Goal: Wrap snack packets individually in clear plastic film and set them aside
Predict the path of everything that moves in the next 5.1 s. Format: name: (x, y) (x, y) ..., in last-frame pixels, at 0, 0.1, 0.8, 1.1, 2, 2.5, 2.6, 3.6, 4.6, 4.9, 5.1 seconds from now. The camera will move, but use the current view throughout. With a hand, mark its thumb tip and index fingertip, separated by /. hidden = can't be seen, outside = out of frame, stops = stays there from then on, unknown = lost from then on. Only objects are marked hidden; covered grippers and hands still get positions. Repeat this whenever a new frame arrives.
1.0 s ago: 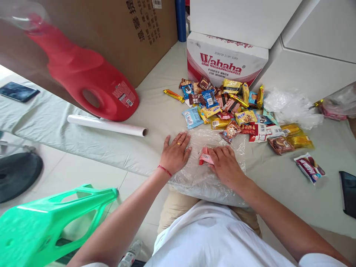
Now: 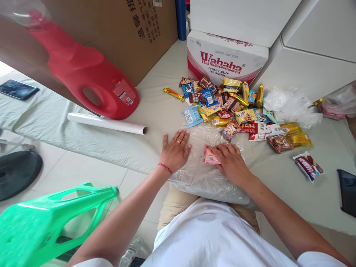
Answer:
pink snack packet: (215, 156) (216, 156) (206, 159) (207, 157) (207, 157) (207, 157) (207, 157) (202, 156) stops
clear plastic film sheet: (208, 165) (208, 165) (208, 165) (208, 165) (208, 165) (209, 159) (209, 154) (208, 150) (215, 152) stops
left hand: (190, 145)/(190, 133) (190, 145)/(190, 133) (190, 145)/(190, 132) (190, 144)/(189, 132) (176, 179)/(185, 172) (173, 169)/(179, 168) (176, 160)/(178, 163) (168, 144)/(163, 140) (199, 193)/(210, 191) (206, 184)/(214, 178) (196, 168)/(196, 155)
right hand: (215, 162)/(210, 148) (218, 162)/(212, 149) (205, 167)/(202, 149) (207, 161)/(204, 149) (231, 205)/(224, 192) (238, 181)/(232, 183) (239, 168)/(235, 173) (204, 165)/(195, 157) stops

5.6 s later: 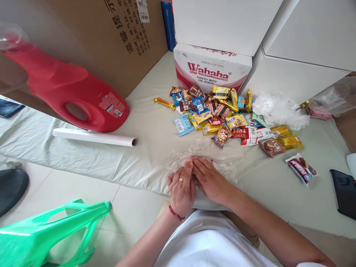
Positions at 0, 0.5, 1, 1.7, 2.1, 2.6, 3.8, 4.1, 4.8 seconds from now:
pink snack packet: (196, 165) (201, 168) (200, 166) (202, 168) (198, 167) (197, 165) (198, 167) (198, 166) (203, 168)
left hand: (190, 177)/(192, 162) (194, 174)/(197, 166) (191, 175)/(199, 167) (197, 173)/(200, 169) (198, 174)/(201, 170) (181, 157)/(183, 140) (171, 168)/(171, 168) (188, 168)/(192, 169) (197, 164)/(202, 159)
right hand: (196, 179)/(185, 165) (205, 151)/(196, 147) (178, 134)/(178, 135) (205, 146)/(204, 145) (197, 162)/(194, 163) (203, 177)/(188, 174) (201, 183)/(185, 172) (196, 184)/(185, 174) (206, 174)/(201, 157)

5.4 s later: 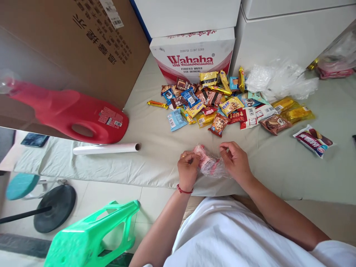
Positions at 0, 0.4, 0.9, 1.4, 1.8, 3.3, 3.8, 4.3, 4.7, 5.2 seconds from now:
pink snack packet: (205, 159) (206, 159) (214, 163) (209, 159) (205, 158) (339, 71) stops
clear plastic film sheet: (211, 163) (214, 166) (216, 165) (208, 160) (205, 158) (339, 71) stops
clear plastic film sheet: hidden hidden hidden hidden hidden hidden hidden (262, 80) (276, 70) (221, 140)
left hand: (200, 154)/(202, 161) (205, 158)/(196, 152) (211, 163)/(209, 160) (211, 179)/(213, 169) (205, 157)/(200, 156) unknown
right hand: (221, 149)/(218, 149) (228, 168)/(227, 170) (218, 169)/(220, 173) (217, 162)/(218, 163) (213, 167)/(208, 159) (339, 73)/(342, 73) (259, 81)/(257, 81) (262, 84)/(265, 84) (275, 67)/(283, 72) (232, 143)/(233, 148)

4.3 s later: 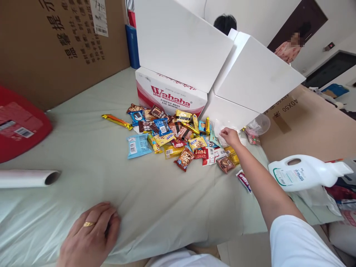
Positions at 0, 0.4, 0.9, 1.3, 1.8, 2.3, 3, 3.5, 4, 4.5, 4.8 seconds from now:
clear plastic film sheet: (220, 131) (229, 130) (189, 178) (162, 186) (163, 188) (166, 189) (172, 185) (171, 185) (173, 184) (175, 189) (175, 181)
small folded plastic film piece: hidden (216, 130) (216, 130) (220, 145) (236, 123) hidden hidden hidden hidden hidden hidden
right hand: (219, 134)/(222, 134) (229, 129)/(232, 132) (198, 182)/(198, 187) (217, 147)/(220, 146) (234, 126)/(233, 123) (185, 177)/(182, 178) (177, 187)/(176, 182) (173, 189)/(174, 188) (178, 187)/(179, 186) (189, 189)/(190, 188) (185, 189)/(185, 189)

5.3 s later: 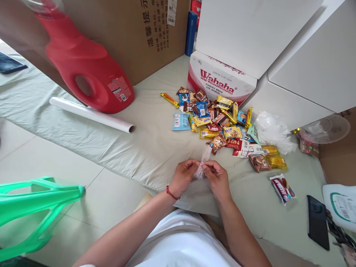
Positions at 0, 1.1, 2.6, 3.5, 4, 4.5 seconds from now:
clear plastic film sheet: (202, 162) (207, 159) (208, 171) (212, 167) (208, 166) (213, 163)
left hand: (201, 162)/(201, 168) (192, 160)/(189, 164) (198, 153)/(198, 162) (190, 149)/(193, 159) (194, 153)/(198, 165) (189, 161)/(188, 160)
right hand: (203, 165)/(202, 166) (227, 166)/(220, 164) (226, 162)/(225, 165) (246, 166)/(247, 168) (219, 165)/(220, 159) (240, 162)/(239, 165)

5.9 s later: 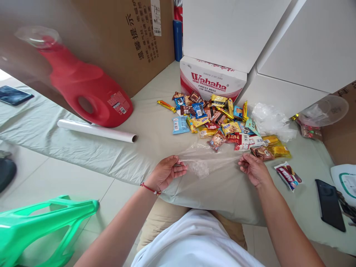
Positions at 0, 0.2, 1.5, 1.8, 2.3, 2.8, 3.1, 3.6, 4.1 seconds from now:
clear plastic film sheet: (207, 161) (209, 160) (224, 185) (219, 186) (209, 186) (226, 188) (211, 183) (199, 175) (203, 172)
left hand: (181, 156)/(178, 162) (182, 156)/(179, 161) (190, 162)/(184, 159) (189, 166)/(184, 163) (187, 177)/(184, 164) (189, 187)/(188, 184) (182, 192)/(177, 188) (162, 182)/(167, 170) (175, 164)/(182, 159)
right hand: (243, 153)/(244, 158) (244, 150)/(246, 155) (247, 213)/(240, 212) (248, 197)/(243, 199) (217, 189)/(218, 188) (217, 147)/(214, 150) (196, 141)/(193, 142) (180, 134)/(178, 135) (180, 132)/(175, 132)

